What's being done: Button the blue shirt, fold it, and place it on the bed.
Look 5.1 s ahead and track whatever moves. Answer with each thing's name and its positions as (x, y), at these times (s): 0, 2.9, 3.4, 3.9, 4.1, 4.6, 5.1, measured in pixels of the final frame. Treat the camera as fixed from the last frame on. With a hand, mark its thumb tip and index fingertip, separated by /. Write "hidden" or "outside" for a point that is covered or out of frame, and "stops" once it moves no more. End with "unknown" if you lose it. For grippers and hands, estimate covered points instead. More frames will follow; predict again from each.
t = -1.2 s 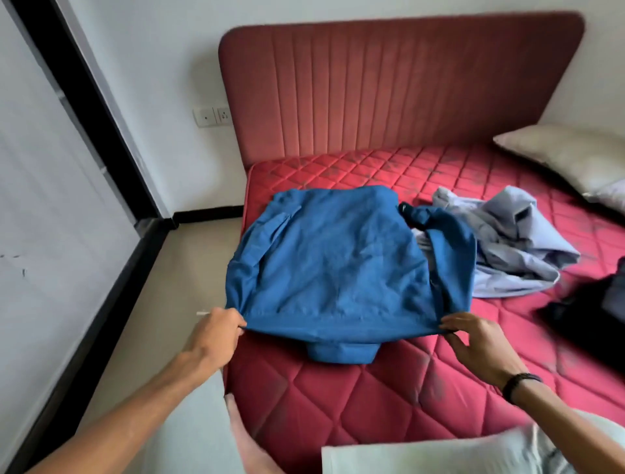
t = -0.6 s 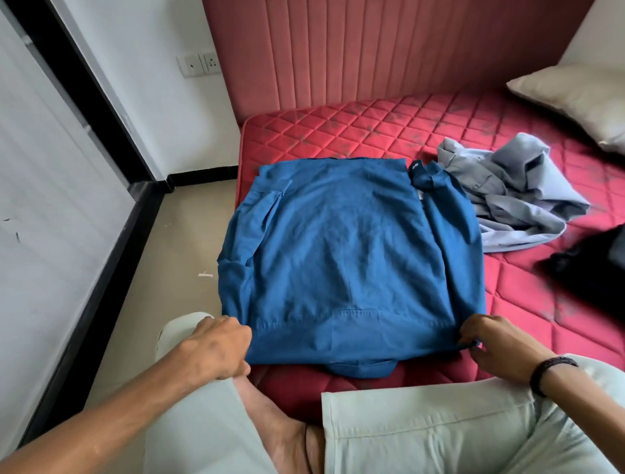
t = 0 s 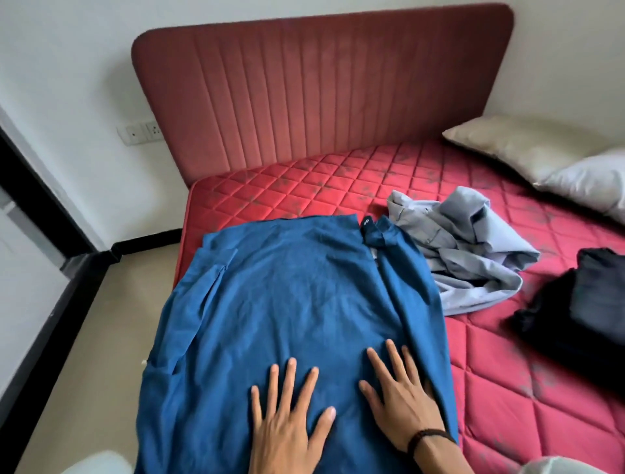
blue button-up shirt: (298, 327) hidden hidden (255, 355) (247, 360) (206, 392) (211, 452)

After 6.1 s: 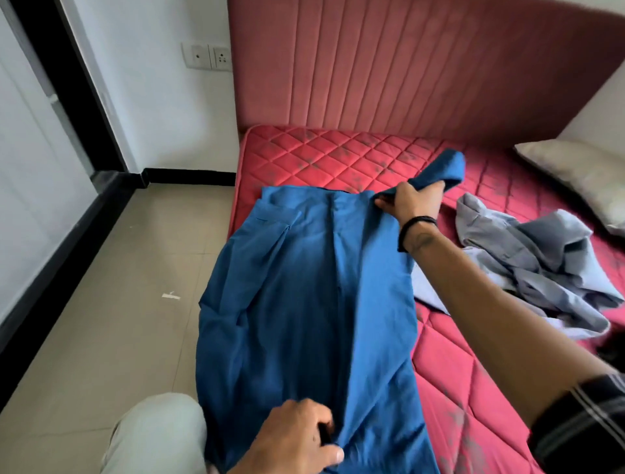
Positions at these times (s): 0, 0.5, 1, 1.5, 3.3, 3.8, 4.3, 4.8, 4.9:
blue button-up shirt: (312, 327) (302, 313) (313, 332) (348, 359) hidden hidden hidden (437, 398) (485, 420)
left hand: (345, 458)/(331, 444) (324, 421)/(316, 426) (358, 437)/(311, 403) outside/(402, 453) unknown
right hand: (402, 192)/(414, 184) (337, 219)/(352, 217) (379, 340)/(404, 318) outside unknown

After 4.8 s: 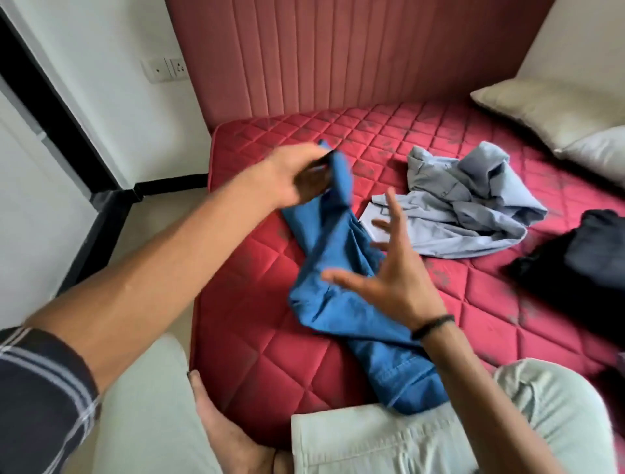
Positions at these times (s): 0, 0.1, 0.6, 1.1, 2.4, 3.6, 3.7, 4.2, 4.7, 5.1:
blue button-up shirt: (347, 293) (359, 288) (402, 278) (376, 276) (454, 171) (418, 281) (406, 292) (382, 275) (346, 288) (350, 286)
left hand: (328, 166)/(328, 162) (379, 114)/(381, 116) (440, 55)/(427, 60) outside outside outside outside/(599, 92) (456, 321)/(427, 276) (246, 215)/(256, 211) (198, 194)/(219, 193)
right hand: (328, 277)/(376, 204) (382, 198)/(403, 165) outside/(426, 44) outside outside outside outside outside (371, 174)/(371, 200) (356, 353)/(358, 303)

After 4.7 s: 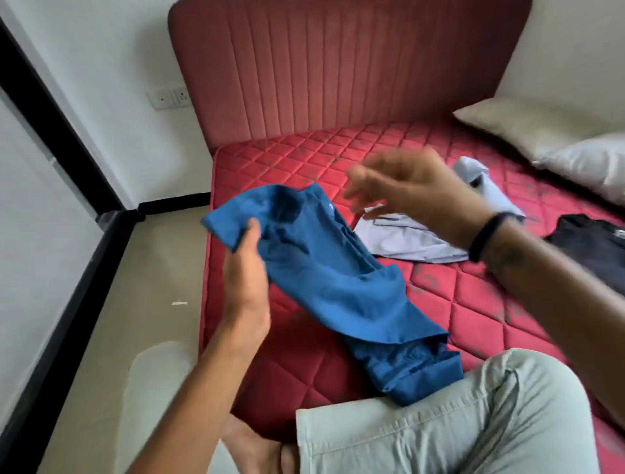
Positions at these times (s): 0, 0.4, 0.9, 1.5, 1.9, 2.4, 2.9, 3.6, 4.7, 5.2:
blue button-up shirt: (342, 293) (346, 293) (338, 299) (342, 295) (347, 309) (347, 309) (347, 309) (338, 322) (325, 366) (325, 366)
left hand: (251, 225)/(259, 222) (209, 209)/(226, 208) (325, 178)/(307, 191) (304, 187)/(302, 191) (309, 212)/(289, 209) (359, 348)/(347, 334) (309, 286)/(300, 282) (315, 229)/(302, 233) (278, 387)/(313, 336) (279, 417)/(332, 375)
right hand: (354, 187)/(356, 209) (352, 348)/(353, 305) (391, 294)/(388, 302) (393, 296)/(392, 312) (393, 316)/(415, 313) (395, 407)/(385, 352) (331, 248)/(349, 265) (330, 241)/(347, 242) (395, 365)/(342, 334) (376, 448)/(326, 397)

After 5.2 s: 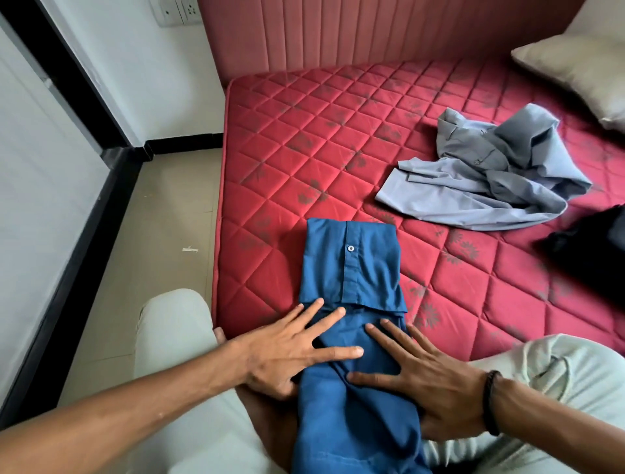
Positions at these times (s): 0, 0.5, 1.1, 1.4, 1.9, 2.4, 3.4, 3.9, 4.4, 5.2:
blue button-up shirt: (353, 332) (363, 338) (352, 272) (350, 270) (425, 267) outside outside outside (282, 95) (268, 163)
folded purple shirt stack: hidden hidden hidden hidden outside outside outside outside (278, 174) (267, 205)
left hand: (298, 380)/(359, 344) (336, 341)/(365, 327) (327, 289)/(304, 311) (322, 258)/(303, 265) (416, 245)/(399, 257) outside outside outside (249, 120)/(245, 136) (289, 164)/(278, 149)
right hand: (402, 423)/(352, 367) (392, 358)/(361, 303) (388, 271)/(393, 290) (377, 256)/(392, 271) (457, 257)/(457, 260) outside outside outside (285, 123)/(275, 133) (319, 208)/(330, 207)

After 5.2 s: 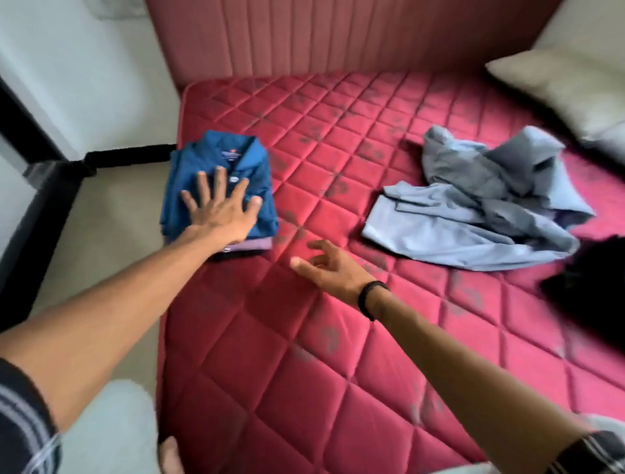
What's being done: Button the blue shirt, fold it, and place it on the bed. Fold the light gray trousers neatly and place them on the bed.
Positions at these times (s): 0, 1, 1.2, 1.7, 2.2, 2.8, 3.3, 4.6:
light gray trousers: (483, 203) (507, 206) (501, 261) (467, 319) outside hidden hidden outside
left hand: (260, 198)/(245, 177) (470, 192)/(454, 203) (473, 230)/(439, 208) (449, 209)/(468, 233) unknown
right hand: (301, 263)/(313, 251) (469, 282)/(475, 284) (409, 379)/(396, 371) (461, 268)/(466, 245) unknown

